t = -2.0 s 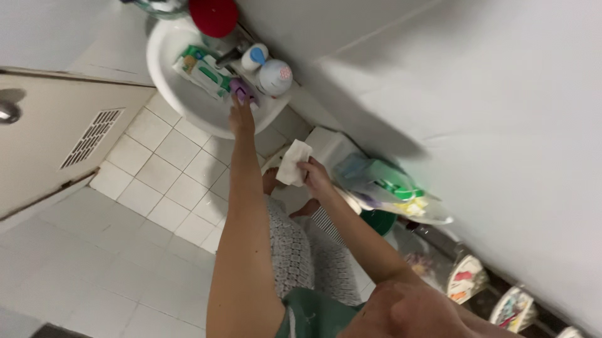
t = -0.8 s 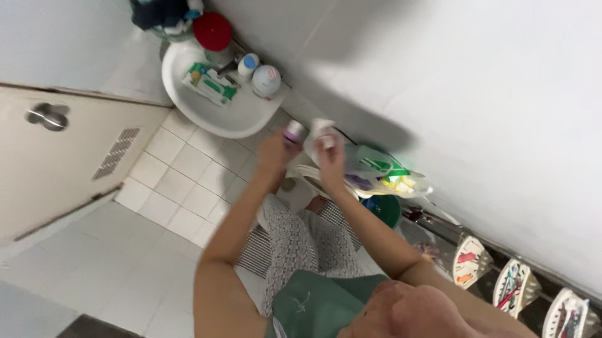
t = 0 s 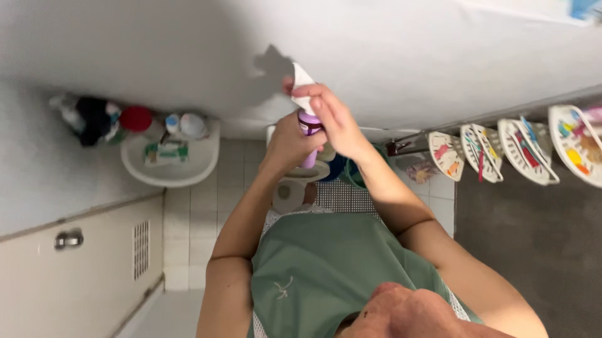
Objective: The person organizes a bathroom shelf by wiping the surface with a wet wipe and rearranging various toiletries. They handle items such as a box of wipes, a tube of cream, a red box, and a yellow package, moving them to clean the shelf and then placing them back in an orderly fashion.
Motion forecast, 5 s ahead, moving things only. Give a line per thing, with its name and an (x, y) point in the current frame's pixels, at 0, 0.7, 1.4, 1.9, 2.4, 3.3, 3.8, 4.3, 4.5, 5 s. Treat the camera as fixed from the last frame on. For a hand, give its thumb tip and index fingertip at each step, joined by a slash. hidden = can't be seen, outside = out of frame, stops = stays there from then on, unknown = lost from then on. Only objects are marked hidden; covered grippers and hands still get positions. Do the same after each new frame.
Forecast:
purple bottle with white cap: (309, 131) (396, 101) (539, 80) hidden hidden hidden hidden hidden hidden hidden
white wet wipe: (302, 88) (405, 94) (457, 86) (500, 80) (411, 121) (343, 143) (353, 158) (325, 158) (317, 151) (335, 144)
translucent plastic bag of toiletries: (327, 144) (327, 144) (327, 144) (327, 144) (327, 144) (317, 147) (324, 139) (340, 130) stops
green plastic package: (323, 134) (323, 134) (323, 134) (323, 134) (322, 135) (320, 138) (323, 130) (336, 122) stops
dark purple plastic package: (314, 160) (314, 160) (314, 160) (314, 160) (314, 160) (316, 153) (319, 143) (329, 134) stops
left hand: (329, 134)/(321, 128) (408, 95)/(406, 84) (559, 106)/(552, 58) unknown
right hand: (319, 103)/(301, 99) (426, 110)/(418, 89) (537, 93)/(502, 69) (570, 73)/(539, 84) (451, 104)/(431, 111) (343, 131)/(355, 130) (350, 132)/(353, 131) (340, 134)/(335, 129) (334, 140)/(333, 135) (355, 132)/(347, 127)

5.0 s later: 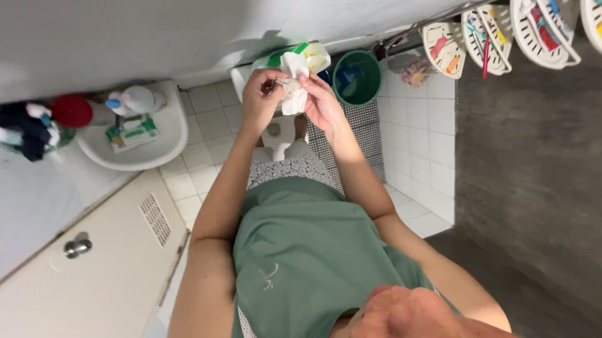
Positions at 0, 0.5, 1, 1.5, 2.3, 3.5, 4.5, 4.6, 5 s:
white wet wipe: (293, 84) (219, 127) (148, 132) stops
translucent plastic bag of toiletries: (306, 59) (306, 59) (306, 59) (290, 77) (234, 114) (209, 182) (187, 131) (185, 128) (186, 143)
green plastic package: (285, 54) (285, 54) (285, 54) (284, 68) (250, 102) (250, 158) (218, 123) (216, 122) (212, 142)
dark purple plastic package: (271, 88) (271, 88) (271, 88) (279, 86) (227, 138) hidden (172, 147) (173, 142) (169, 149)
left hand: (280, 87)/(283, 78) (224, 118)/(216, 122) (195, 103)/(189, 110) (278, 72)/(274, 68) (243, 149)/(235, 109) (239, 202)/(221, 171) (197, 145)/(194, 117) (189, 146)/(187, 117) (176, 162)/(174, 131)
right hand: (304, 78)/(294, 70) (259, 121)/(255, 118) (269, 108)/(265, 108) (318, 64)/(331, 51) (269, 122)/(261, 106) (247, 162)/(240, 142) (232, 126)/(217, 104) (232, 126)/(216, 102) (228, 152)/(218, 124)

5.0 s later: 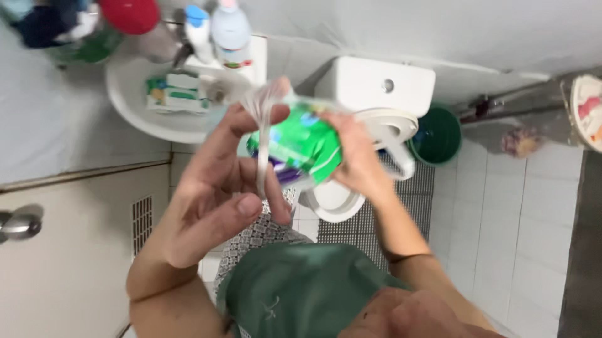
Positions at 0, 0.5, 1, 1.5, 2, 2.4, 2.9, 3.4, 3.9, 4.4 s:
translucent plastic bag of toiletries: (292, 146) (249, 150) (353, 121) (422, 114) (411, 112) (382, 113) (372, 114) (396, 122) (417, 116) (408, 110)
green plastic package: (301, 143) (264, 140) (428, 68) (399, 65) (401, 60) (435, 67) stops
dark purple plastic package: (280, 172) (248, 159) (329, 138) (393, 131) (384, 123) (371, 121) (311, 116) (324, 113) (472, 103) (433, 88)
left hand: (260, 198)/(271, 103) (233, 188)/(235, 134) (283, 195)/(298, 122) (356, 194)/(350, 121) (342, 196)/(347, 127) (335, 201)/(346, 132) (317, 200)/(327, 129) (316, 171)/(318, 103) (338, 172)/(344, 112) (341, 174)/(340, 112)
right hand: (310, 163)/(322, 113) (283, 153)/(271, 118) (424, 87)/(460, 62) (392, 79)/(413, 47) (400, 86)/(423, 45) (371, 134)/(366, 125) (301, 124)/(306, 103) (326, 138)/(323, 92) (456, 93)/(506, 86) (446, 72)/(482, 63)

